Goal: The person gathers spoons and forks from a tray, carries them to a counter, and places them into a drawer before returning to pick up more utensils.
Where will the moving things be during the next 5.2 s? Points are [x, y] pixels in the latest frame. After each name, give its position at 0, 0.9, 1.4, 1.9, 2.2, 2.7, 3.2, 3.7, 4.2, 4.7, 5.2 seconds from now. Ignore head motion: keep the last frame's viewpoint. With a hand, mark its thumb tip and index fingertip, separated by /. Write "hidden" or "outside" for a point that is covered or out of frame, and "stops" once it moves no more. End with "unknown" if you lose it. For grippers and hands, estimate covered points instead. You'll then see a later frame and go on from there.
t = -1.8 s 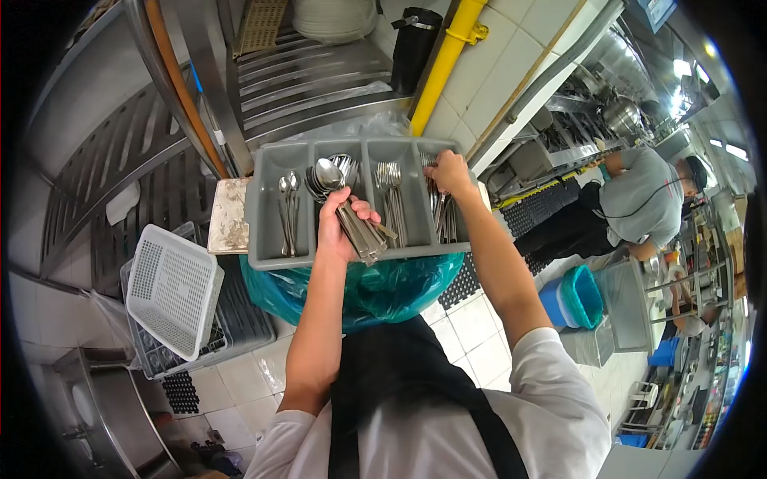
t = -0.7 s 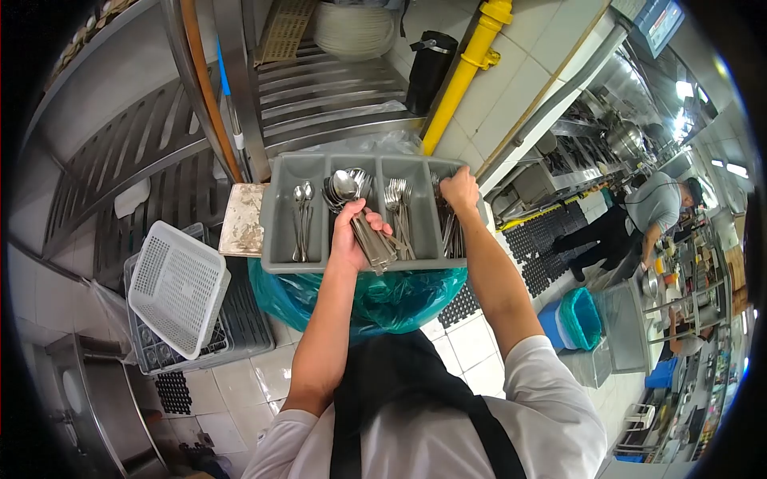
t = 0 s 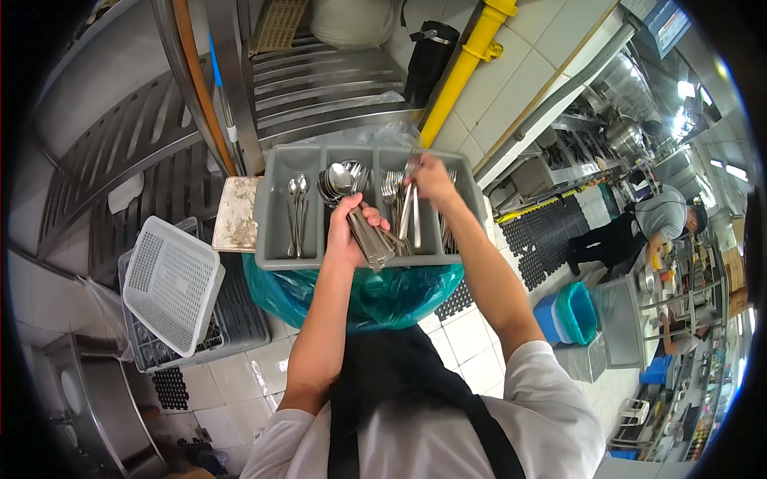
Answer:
right hand: [414, 169]/[408, 161] [436, 184]/[432, 174] [462, 143]/[461, 137] [427, 155]/[426, 149] [437, 184]/[432, 175] [464, 120]/[457, 114] [450, 193]/[458, 192] [459, 181]/[460, 180] [463, 182]/[463, 181] [453, 192]/[453, 196] [452, 193]/[453, 195]

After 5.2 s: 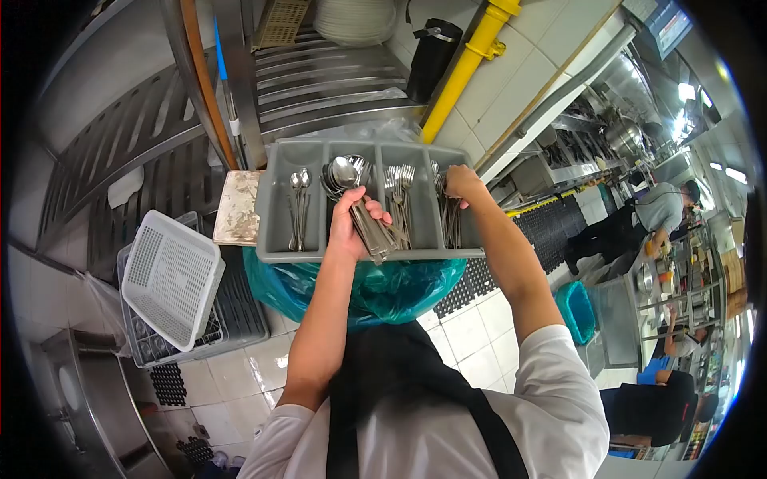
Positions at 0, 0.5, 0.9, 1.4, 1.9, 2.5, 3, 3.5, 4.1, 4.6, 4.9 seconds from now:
metal fork: hidden [447, 161] [408, 203] [408, 203] hidden hidden hidden hidden hidden hidden hidden
right hand: [454, 189]/[454, 191] [453, 135]/[448, 123] [421, 169]/[416, 159] [455, 174]/[448, 167] [457, 170]/[454, 165] [471, 125]/[470, 122] [446, 168]/[443, 162] [461, 181]/[453, 173] [463, 184]/[457, 174] [460, 180]/[458, 170] [455, 168]/[460, 158]

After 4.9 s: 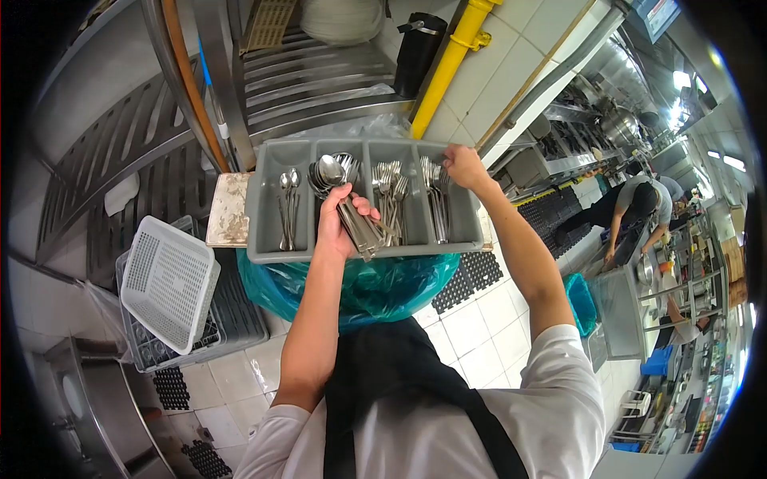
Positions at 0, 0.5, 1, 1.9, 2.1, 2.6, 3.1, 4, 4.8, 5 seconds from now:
small bunch of metal forks: [389, 201] [389, 201] [389, 201] [389, 197] [386, 197] [386, 196] [388, 197] [389, 191] [398, 196] [431, 174]
right hand: [444, 162]/[449, 151] [430, 203]/[440, 191] [427, 196]/[440, 197] [385, 207]/[392, 204] [378, 205]/[386, 204] [382, 200]/[390, 196] [380, 209]/[387, 205] [380, 192]/[389, 186] [383, 188]/[382, 186] [418, 169]/[417, 169]

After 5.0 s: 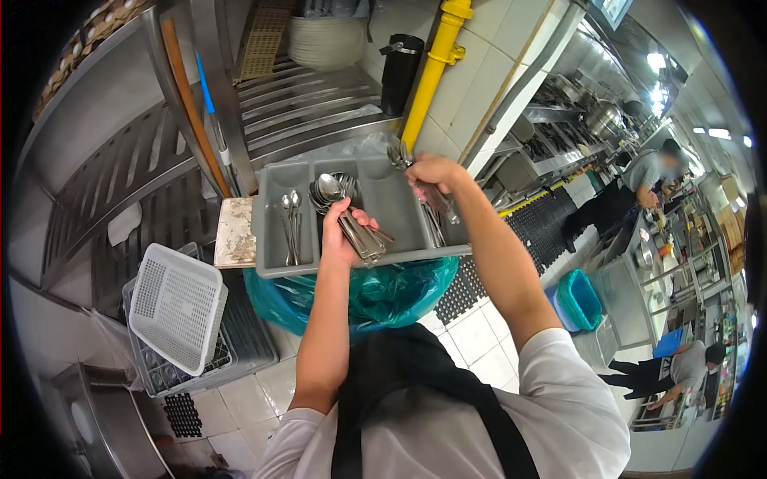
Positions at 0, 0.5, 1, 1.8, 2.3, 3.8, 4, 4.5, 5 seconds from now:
large bunch of metal forks: [433, 224] [433, 224] [436, 206] [435, 204] [429, 193] [434, 197] [431, 194] stops
small bunch of metal forks: [422, 183] [432, 199] hidden hidden hidden hidden hidden hidden hidden
right hand: [410, 179]/[408, 180] [425, 200]/[440, 193] [416, 210]/[434, 214] [417, 204]/[415, 202] [412, 183]/[410, 185] [421, 191]/[417, 193] [420, 190]/[413, 193] [412, 184]/[407, 186] [415, 190]/[411, 192]

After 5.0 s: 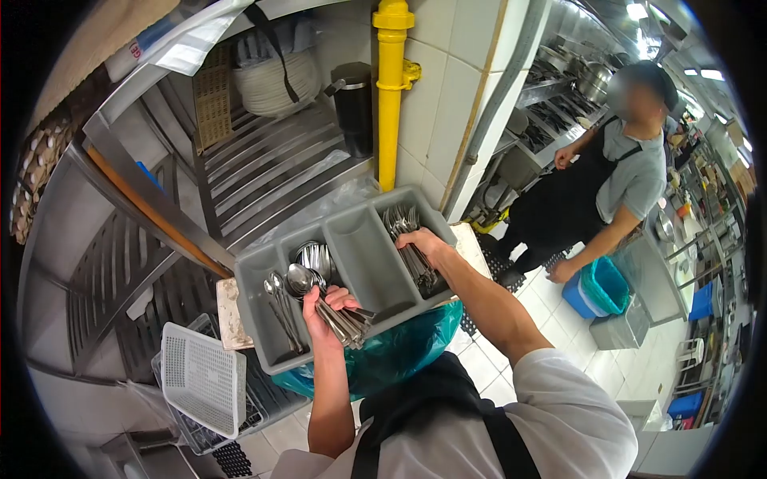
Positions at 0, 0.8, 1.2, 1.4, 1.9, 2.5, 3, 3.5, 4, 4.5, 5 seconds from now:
bunch of metal spoons: [320, 304] [321, 305] [326, 305] [328, 306] [330, 308] [387, 360] [603, 465] outside hidden hidden hidden
large bunch of metal forks: [412, 248] [417, 252] [413, 248] [413, 247] [443, 242] [553, 406] outside outside outside hidden hidden
left hand: [314, 287]/[325, 295] [308, 286]/[328, 293] [313, 286]/[326, 301] [314, 287]/[327, 301] [316, 286]/[325, 303] [389, 356]/[389, 347] [600, 472]/[602, 467] outside unknown
right hand: [399, 244]/[395, 245] [399, 250]/[399, 243] [399, 251]/[401, 247] [397, 246]/[398, 244] [440, 227]/[433, 226] [557, 401]/[553, 396] outside outside outside unknown

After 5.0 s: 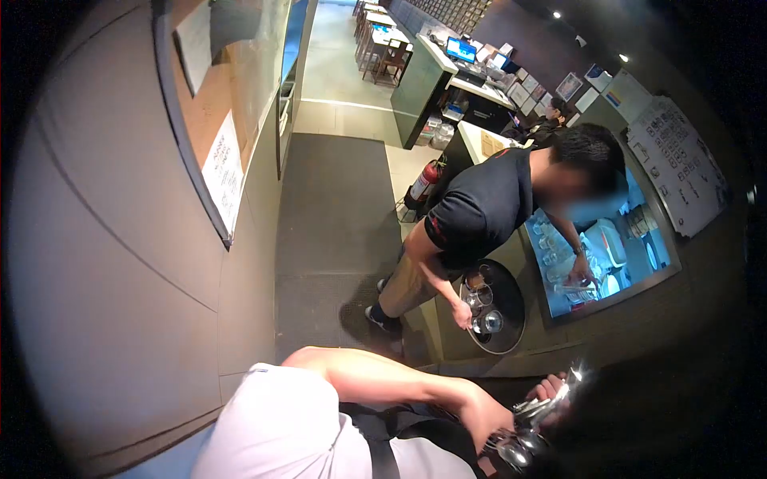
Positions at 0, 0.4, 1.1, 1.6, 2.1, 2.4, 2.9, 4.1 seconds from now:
bunch of metal spoons: [513, 448] [455, 255] [355, 97] [324, 100] [292, 110] hidden hidden [276, 116]
large bunch of metal forks: [549, 399] [583, 399] [430, 102] [421, 60] [378, 67] [370, 63] [350, 56] [281, 94]
left hand: [470, 458]/[489, 453] [443, 272]/[470, 268] [360, 88]/[363, 87] [330, 90]/[329, 92] [286, 101]/[288, 102] [268, 114]/[268, 114] [266, 113]/[264, 115] [384, 149]/[383, 151]
right hand: [567, 395]/[567, 374] [601, 410]/[610, 399] [445, 117]/[459, 121] [418, 50]/[424, 46] [372, 55]/[366, 55] [363, 52]/[358, 53] [342, 46]/[336, 50] [286, 92]/[285, 94]

